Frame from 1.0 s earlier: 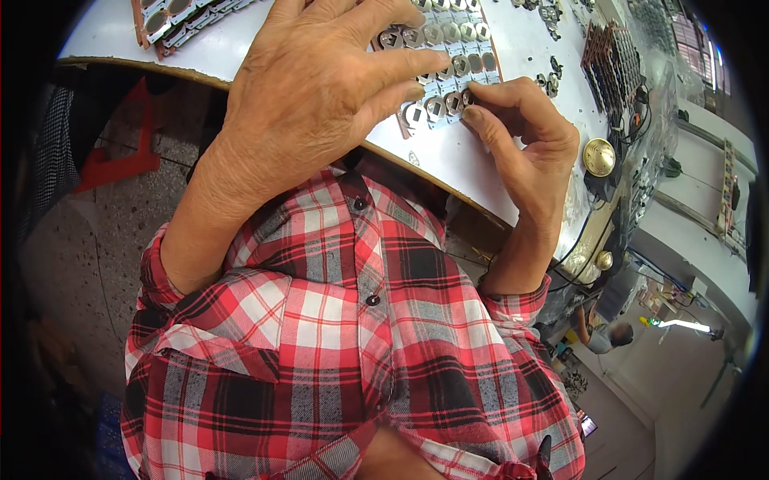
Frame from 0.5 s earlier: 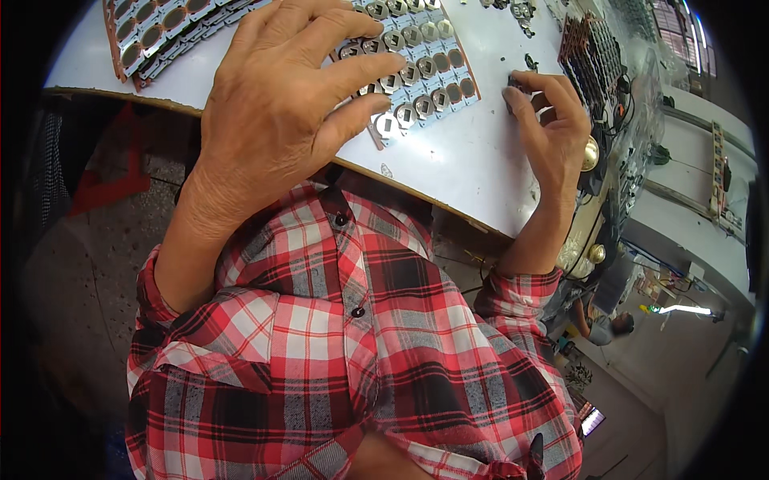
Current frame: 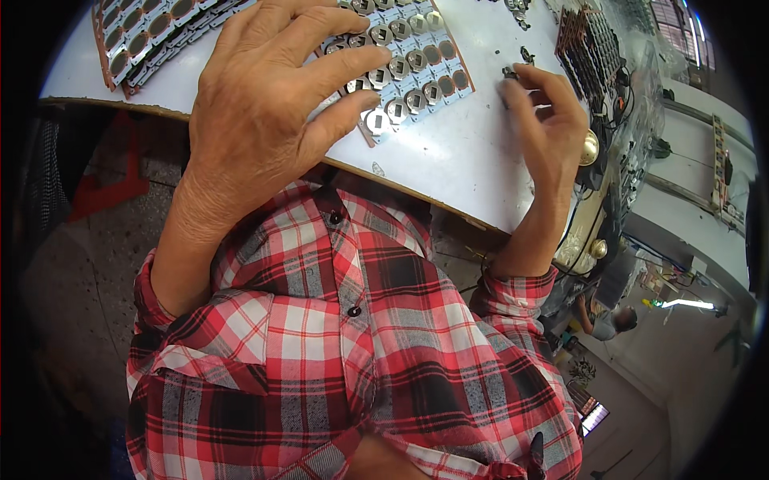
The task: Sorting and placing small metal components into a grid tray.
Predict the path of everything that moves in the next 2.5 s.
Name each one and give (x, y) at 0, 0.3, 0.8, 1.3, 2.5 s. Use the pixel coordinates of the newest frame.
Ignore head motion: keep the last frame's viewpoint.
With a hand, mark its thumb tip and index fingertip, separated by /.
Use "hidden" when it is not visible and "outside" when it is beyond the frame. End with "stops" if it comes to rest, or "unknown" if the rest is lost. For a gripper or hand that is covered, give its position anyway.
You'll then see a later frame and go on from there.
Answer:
small silver metal clip: hidden (525, 77) (496, 77) (470, 77) (441, 78)
left hand: (347, 94)/(382, 56) (346, 97)/(380, 55) (352, 95)/(366, 51) (373, 89)/(379, 42) (369, 108)/(394, 45)
right hand: (523, 82)/(521, 68) (526, 79)/(523, 67) (506, 79)/(504, 56) (471, 84)/(473, 63) (483, 86)/(481, 66)

